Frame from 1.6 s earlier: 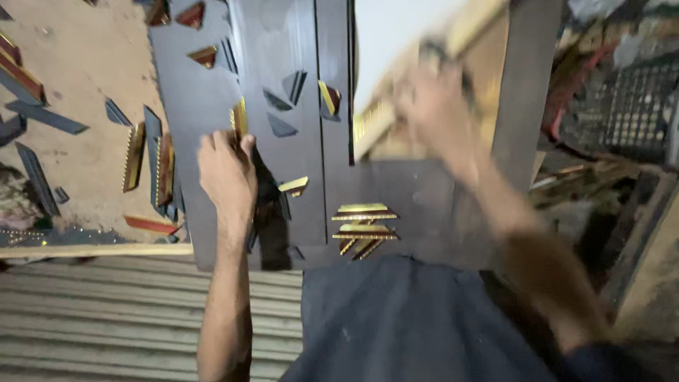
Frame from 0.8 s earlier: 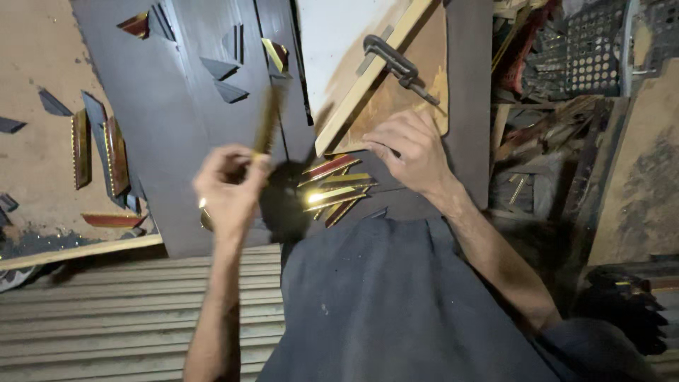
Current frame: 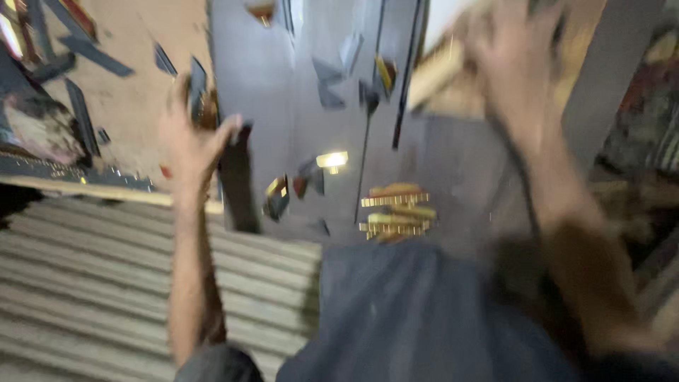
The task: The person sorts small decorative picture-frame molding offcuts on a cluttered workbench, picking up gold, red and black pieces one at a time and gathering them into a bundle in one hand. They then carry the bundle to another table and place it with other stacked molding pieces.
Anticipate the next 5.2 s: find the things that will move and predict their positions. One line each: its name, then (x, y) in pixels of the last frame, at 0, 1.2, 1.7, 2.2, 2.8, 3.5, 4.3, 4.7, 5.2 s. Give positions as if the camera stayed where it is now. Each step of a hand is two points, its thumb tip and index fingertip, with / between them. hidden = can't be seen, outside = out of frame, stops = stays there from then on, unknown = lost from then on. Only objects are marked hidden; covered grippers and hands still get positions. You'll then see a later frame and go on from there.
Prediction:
wooden miter sled with fence and clamp: (499, 42) (489, 100) (486, 106) (486, 106) (486, 106) (488, 51) (488, 106) (488, 106) (490, 54)
gold-edged molding piece: (437, 55) (424, 151) (429, 187) hidden hidden hidden hidden hidden hidden
red and gold molding piece: (209, 111) (272, 88) (295, 131) (254, 136) (411, 170) (432, 42) (414, 199) hidden hidden
red and gold beaded molding piece: hidden (258, 103) (263, 130) (263, 130) (263, 130) (257, 94) (390, 206) (430, 153) (446, 44)
black-backed red and gold molding piece: hidden hidden (286, 146) (286, 146) (286, 146) (286, 146) (286, 146) (286, 146) (286, 113)
left hand: (245, 126)/(191, 78) (272, 107)/(244, 95) (262, 113)/(258, 110) (277, 138)/(266, 123) (372, 178)/(367, 164) (278, 113)/(266, 107) (361, 181)/(362, 156) (386, 159)/(382, 140) (297, 112)/(284, 103)
right hand: (471, 63)/(458, 52) (439, 152)/(437, 148) (421, 196)/(427, 179) (432, 186)/(431, 174) (450, 155)/(454, 142) (472, 42)/(463, 39) (405, 199)/(405, 171) (460, 137)/(465, 127) (468, 60)/(454, 48)

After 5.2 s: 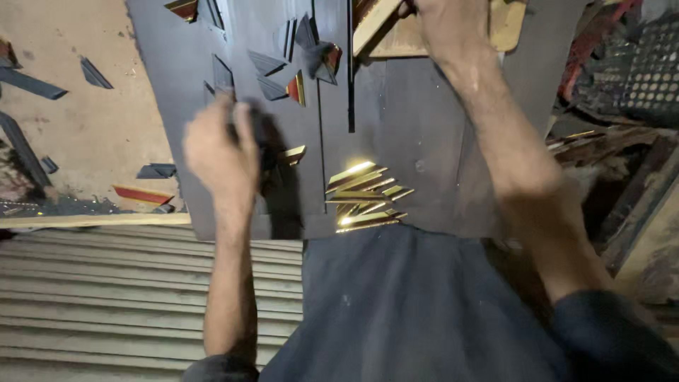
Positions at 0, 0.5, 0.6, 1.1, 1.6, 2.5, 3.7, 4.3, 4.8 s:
wooden miter sled with fence and clamp: (430, 19) (436, 64) (434, 68) (434, 68) (439, 19) (433, 61) (429, 70) (435, 71) (441, 15)
red and gold beaded molding piece: (368, 15) (382, 156) (361, 198) hidden hidden hidden hidden hidden hidden
black-backed red and gold molding piece: (215, 111) (181, 133) (216, 160) (388, 122) (372, 14) hidden hidden hidden hidden
black-backed gold molding piece: (236, 146) (236, 146) (236, 146) (236, 146) (227, 124) (383, 162) (387, 150) hidden hidden
black-backed red and gold molding piece: (224, 80) (224, 80) (224, 80) (224, 80) (224, 80) (224, 80) (189, 114) (378, 109) (372, 67)
left hand: (243, 108)/(228, 100) (188, 117)/(178, 112) (203, 140)/(199, 127) (353, 132)/(348, 116) (244, 119)/(204, 100) (347, 160)/(341, 141) (202, 110)/(192, 102) (350, 138)/(344, 120) (257, 141)/(244, 121)
right hand: (409, 28)/(393, 17) (387, 131)/(385, 127) (379, 167)/(376, 163) (401, 149)/(401, 139) (409, 8)/outside (390, 121)/(390, 110) (387, 130)/(382, 128) (400, 147)/(396, 127) (392, 61)/(381, 42)

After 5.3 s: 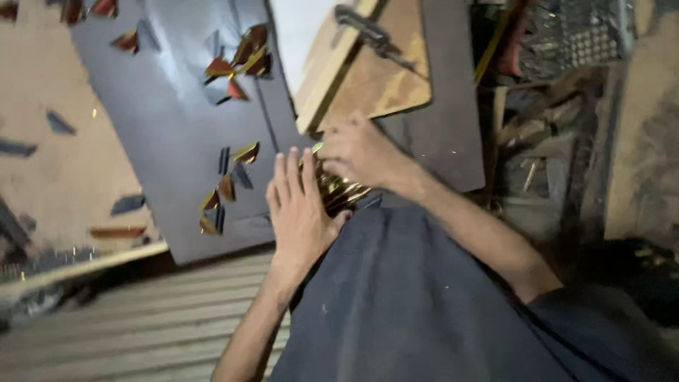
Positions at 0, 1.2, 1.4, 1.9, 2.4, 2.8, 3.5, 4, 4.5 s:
bundle of short gold, red and black moldings: (335, 185) (333, 203) (333, 208) (343, 204) (332, 175) (346, 159) outside outside outside
left hand: (340, 207)/(301, 153) (336, 222)/(342, 192) (339, 216)/(348, 186) (379, 192)/(378, 167) (357, 189)/(362, 167) (377, 164)/(371, 147) outside outside outside
right hand: (321, 161)/(319, 153) (367, 181)/(347, 159) (344, 208)/(330, 194) (354, 221)/(333, 170) (336, 210)/(366, 157) (429, 169)/(448, 140) (589, 170)/(591, 171) (573, 166)/(577, 170) (569, 164)/(573, 168)

